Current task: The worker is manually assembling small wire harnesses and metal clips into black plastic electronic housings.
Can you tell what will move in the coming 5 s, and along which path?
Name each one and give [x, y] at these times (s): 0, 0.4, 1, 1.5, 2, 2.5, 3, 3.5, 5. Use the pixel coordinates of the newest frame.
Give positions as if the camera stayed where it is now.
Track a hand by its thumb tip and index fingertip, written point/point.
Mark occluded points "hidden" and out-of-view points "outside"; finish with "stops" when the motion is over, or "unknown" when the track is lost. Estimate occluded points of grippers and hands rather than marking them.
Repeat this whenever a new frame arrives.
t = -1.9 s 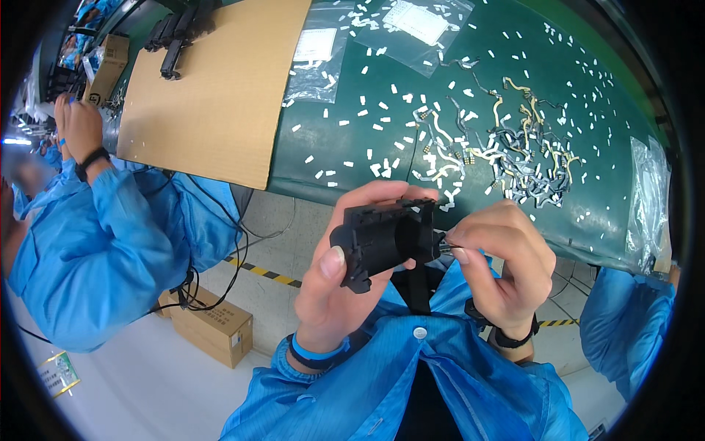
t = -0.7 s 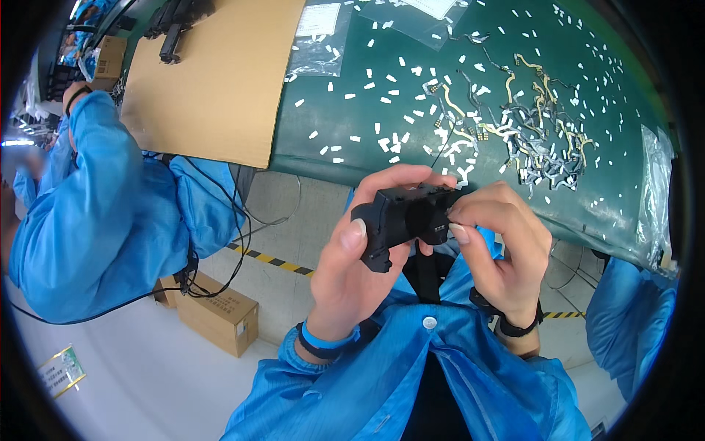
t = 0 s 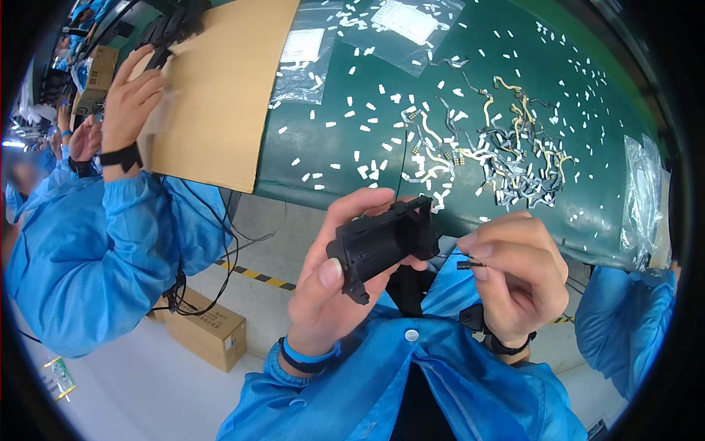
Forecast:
black plastic housing: [383, 244] [383, 237] [384, 236] [387, 239] [397, 245] [393, 235] [392, 243] [399, 246] [398, 234]
flex ribbon cable: [468, 261] [464, 262] [452, 265] [444, 252] [459, 251] [443, 242] [450, 251] [462, 253] [450, 237]
left hand: [327, 266]/[383, 185] [331, 259]/[379, 179] [337, 265]/[372, 176] [342, 273]/[373, 180] [354, 270]/[392, 188] [358, 243]/[402, 184] [356, 264]/[378, 185] [355, 260]/[390, 189] [338, 219]/[395, 180]
right hand: [465, 259]/[478, 247] [455, 264]/[471, 248] [441, 274]/[460, 269] [448, 260]/[454, 249] [453, 255]/[469, 237] [447, 240]/[453, 230] [448, 250]/[455, 241] [457, 252]/[465, 236] [451, 239]/[456, 225]

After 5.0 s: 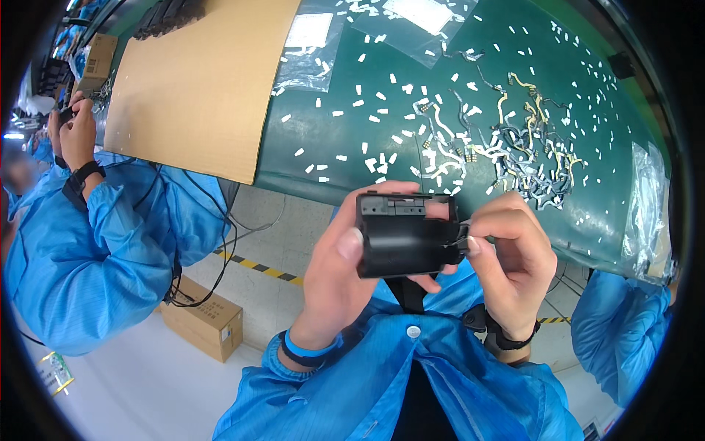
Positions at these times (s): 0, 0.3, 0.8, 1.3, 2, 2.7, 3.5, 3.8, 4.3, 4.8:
black plastic housing: [407, 235] [401, 249] [398, 241] [394, 241] [391, 239] [384, 247] [391, 242] [394, 236] [412, 246] [402, 264]
flex ribbon cable: [459, 239] [451, 247] [445, 249] [436, 254] [448, 239] [457, 254] [468, 240] [451, 230] [453, 234] [431, 258]
left hand: [345, 219]/[404, 176] [366, 242]/[406, 184] [419, 259]/[397, 184] [409, 252]/[392, 186] [404, 241]/[391, 187] [402, 239]/[380, 195] [401, 237]/[378, 184] [388, 236]/[387, 190] [414, 255]/[426, 205] [414, 274]/[432, 226]
right hand: [460, 241]/[466, 227] [455, 248]/[460, 238] [453, 249]/[456, 240] [447, 251]/[449, 239] [444, 234]/[445, 225] [439, 240]/[435, 230] [442, 258]/[458, 206] [443, 241]/[455, 226] [445, 232]/[468, 229] [439, 248]/[461, 242]

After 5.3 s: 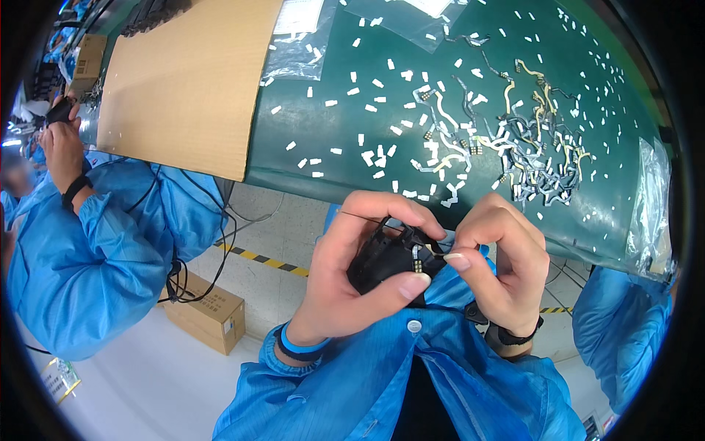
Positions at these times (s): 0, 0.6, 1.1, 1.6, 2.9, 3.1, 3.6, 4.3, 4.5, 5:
black plastic housing: [395, 262] [392, 275] [395, 283] [390, 293] [394, 302] [392, 304] [395, 286] [424, 275] [424, 273] [419, 272]
flex ribbon cable: [425, 251] [435, 257] [431, 261] [423, 273] [414, 270] [411, 272] [415, 280] [440, 259] [436, 263] [430, 257]
left hand: [412, 265]/[414, 214] [411, 259]/[415, 235] [416, 276]/[413, 234] [405, 278]/[406, 257] [400, 280]/[405, 258] [399, 274]/[402, 258] [423, 298]/[419, 250] [436, 282]/[407, 248] [432, 277]/[416, 254] [411, 260]/[411, 234]
right hand: [440, 253]/[460, 250] [440, 262]/[460, 256] [446, 257]/[463, 260] [434, 276]/[454, 276] [441, 288]/[422, 268] [441, 289]/[421, 269] [449, 288]/[432, 269] [442, 266]/[456, 246] [439, 266]/[450, 246] [438, 265]/[450, 246]

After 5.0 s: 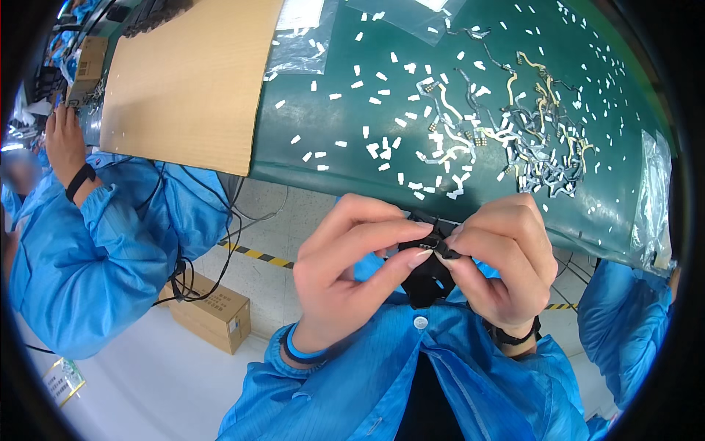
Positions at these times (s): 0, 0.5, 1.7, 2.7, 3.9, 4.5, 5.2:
black plastic housing: [425, 265] [421, 262] [449, 208] hidden [437, 50] [487, 70] [476, 69]
flex ribbon cable: [436, 249] [426, 254] [456, 207] hidden [538, 150] [538, 152] [527, 139]
left hand: [417, 253]/[417, 227] [411, 257]/[412, 233] [422, 218]/[439, 198] [591, 317]/[636, 322] [463, 192]/[505, 165] [480, 189]/[504, 151] [478, 177]/[491, 151]
right hand: [444, 258]/[456, 237] [439, 264]/[445, 244] [476, 220]/[488, 208] unknown

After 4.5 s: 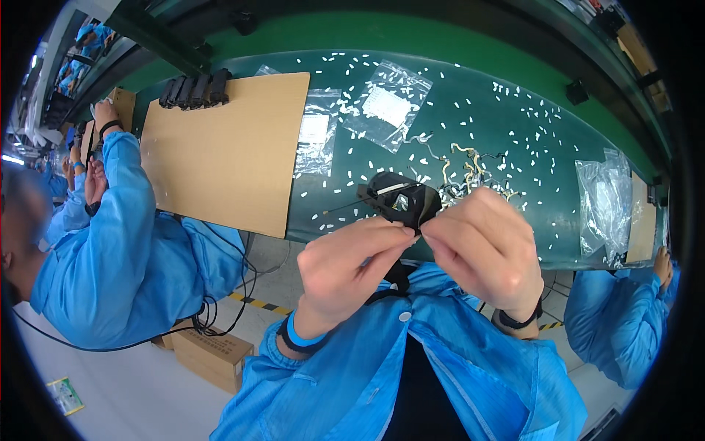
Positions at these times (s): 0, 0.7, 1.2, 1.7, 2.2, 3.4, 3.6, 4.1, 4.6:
black plastic housing: [399, 200] [395, 200] [388, 203] [412, 179] [442, 181] [339, 251] [382, 238] [464, 27] [474, 45]
flex ribbon cable: [419, 226] [414, 222] [397, 210] hidden hidden hidden hidden hidden hidden
left hand: [401, 241]/[404, 229] [400, 237]/[399, 229] [389, 231]/[384, 222] [431, 232]/[430, 214] [451, 222]/[454, 210] [396, 204]/[391, 176] [394, 232]/[383, 179] [369, 292]/[378, 280] [375, 290]/[385, 277]
right hand: [439, 239]/[438, 223] [428, 232]/[431, 219] [437, 241]/[421, 213] [387, 293]/[392, 253] [356, 353]/[337, 313] [404, 198]/[364, 170] [407, 144]/[391, 138] [469, 6]/[464, 3] [472, 36]/[478, 28]

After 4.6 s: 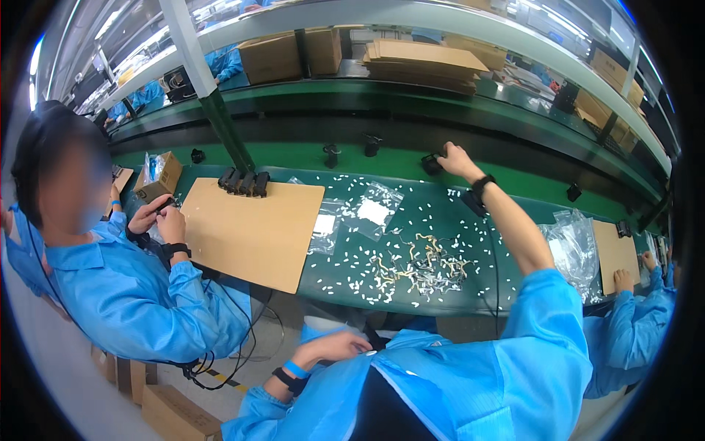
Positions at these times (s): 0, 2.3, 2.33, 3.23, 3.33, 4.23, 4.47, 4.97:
black plastic housing: [433, 164] [470, 175] stops
left hand: [362, 357]/[370, 349] [379, 374]/[377, 370] [379, 376]/[376, 371] [370, 381]/[368, 373] [371, 383]/[369, 373] [357, 388]/[359, 374] [359, 394]/[360, 377] [366, 386]/[363, 376]
right hand: [436, 158]/[441, 151] [398, 373]/[385, 361] [395, 373]/[382, 362] [388, 380]/[381, 361] [388, 384]/[382, 361] [394, 385]/[385, 370] stops

